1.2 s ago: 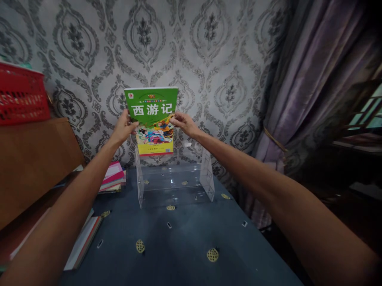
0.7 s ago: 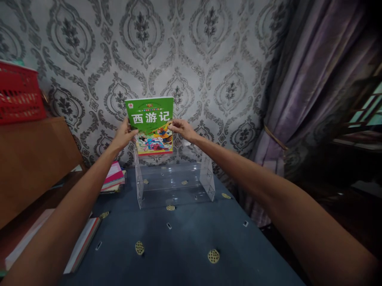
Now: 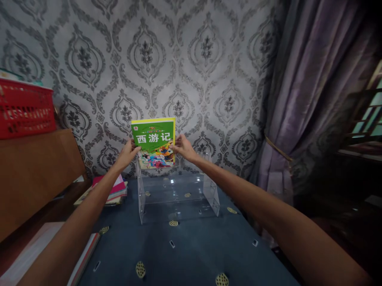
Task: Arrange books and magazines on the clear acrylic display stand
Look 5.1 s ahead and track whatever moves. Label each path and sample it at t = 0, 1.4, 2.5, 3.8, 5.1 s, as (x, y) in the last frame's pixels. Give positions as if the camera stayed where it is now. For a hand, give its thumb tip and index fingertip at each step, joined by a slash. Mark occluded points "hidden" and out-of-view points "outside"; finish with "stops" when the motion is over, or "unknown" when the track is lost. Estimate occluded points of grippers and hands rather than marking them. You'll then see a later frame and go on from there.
red-brown and white picture puzzle book: (37, 253) (37, 253) (37, 253) outside outside
left hand: (140, 147)/(138, 142) (138, 148)/(139, 149) (127, 161)/(128, 159) (55, 269)/(61, 250) outside
right hand: (168, 147)/(172, 141) (167, 148)/(166, 146) (175, 154)/(176, 148) (158, 271)/(155, 265) (161, 266)/(153, 255)

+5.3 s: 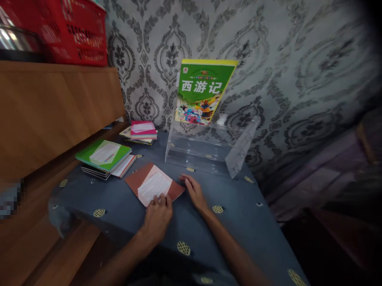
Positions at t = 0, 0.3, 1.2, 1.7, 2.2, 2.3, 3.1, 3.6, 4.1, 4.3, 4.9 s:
red-brown and white picture puzzle book: (155, 185) (162, 187) (165, 195) (163, 193) (163, 193) (163, 193) (165, 192) (164, 191) (164, 185) (164, 186) (181, 181)
left hand: (163, 208)/(168, 196) (180, 207)/(182, 198) (154, 174)/(158, 168) (155, 174)/(159, 167) (156, 174)/(158, 167) (156, 174)/(158, 167) (156, 188)/(159, 177) (150, 190)/(156, 183) (159, 204)/(165, 194) (159, 200)/(164, 195) (165, 182)/(162, 190)
right hand: (185, 179)/(179, 176) (185, 181)/(180, 177) (162, 183)/(160, 175) (170, 186)/(171, 176) (170, 207)/(171, 190) (169, 210)/(168, 193) (167, 226)/(161, 205) (166, 216)/(166, 208) (175, 214)/(167, 209) (180, 209)/(172, 203) (197, 188)/(194, 185)

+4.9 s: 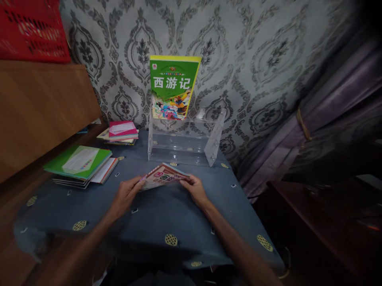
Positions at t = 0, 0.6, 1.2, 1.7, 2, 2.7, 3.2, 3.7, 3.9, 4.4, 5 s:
red-brown and white picture puzzle book: (162, 176) (163, 198) (163, 199) (164, 199) (163, 200) (163, 196) (163, 196) (163, 201) (164, 201) (162, 199) (160, 197)
left hand: (145, 181)/(144, 189) (139, 186)/(139, 180) (144, 188)/(147, 177) (146, 185)/(146, 177) (146, 186)/(145, 177) (112, 177)/(112, 167) (81, 161)/(82, 160) (161, 180)/(168, 170) (160, 178)/(166, 167) (145, 177)/(150, 170) (145, 176)/(149, 169)
right hand: (178, 181)/(177, 178) (173, 188)/(178, 195) (139, 186)/(138, 174) (159, 181)/(162, 170) (162, 181)/(163, 170) (163, 181)/(163, 172) (163, 181)/(163, 172) (166, 181)/(164, 171) (166, 181)/(165, 171) (165, 181)/(165, 171) (171, 207)/(173, 190)

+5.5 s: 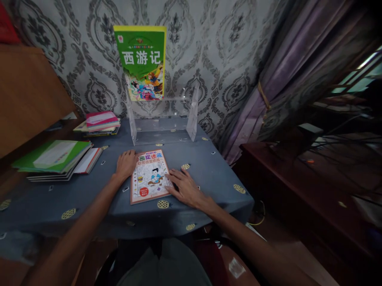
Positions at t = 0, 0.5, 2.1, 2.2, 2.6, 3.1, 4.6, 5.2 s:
left hand: (136, 155)/(136, 154) (129, 155)/(132, 146) (155, 177)/(156, 171) (155, 175)/(154, 169) (157, 168)/(155, 166) (154, 157)/(151, 165) (140, 161)/(142, 159) (152, 174)/(155, 170)
right hand: (166, 186)/(164, 176) (147, 163)/(139, 159) (162, 156)/(161, 152) unknown

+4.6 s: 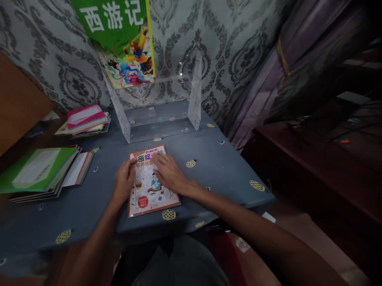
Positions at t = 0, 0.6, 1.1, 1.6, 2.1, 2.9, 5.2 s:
red-brown and white picture puzzle book: (152, 180) (152, 179) (149, 179) (149, 180) (151, 173) (143, 153) hidden
left hand: (135, 167)/(138, 162) (152, 180)/(155, 173) (159, 215)/(170, 211) (133, 178)/(126, 166) (131, 164)/(134, 166) (117, 156)/(128, 155) unknown
right hand: (154, 170)/(148, 160) (159, 160)/(157, 151) (159, 161)/(156, 153) (162, 188)/(159, 175) (165, 179)/(167, 160) (165, 155)/(161, 156) unknown

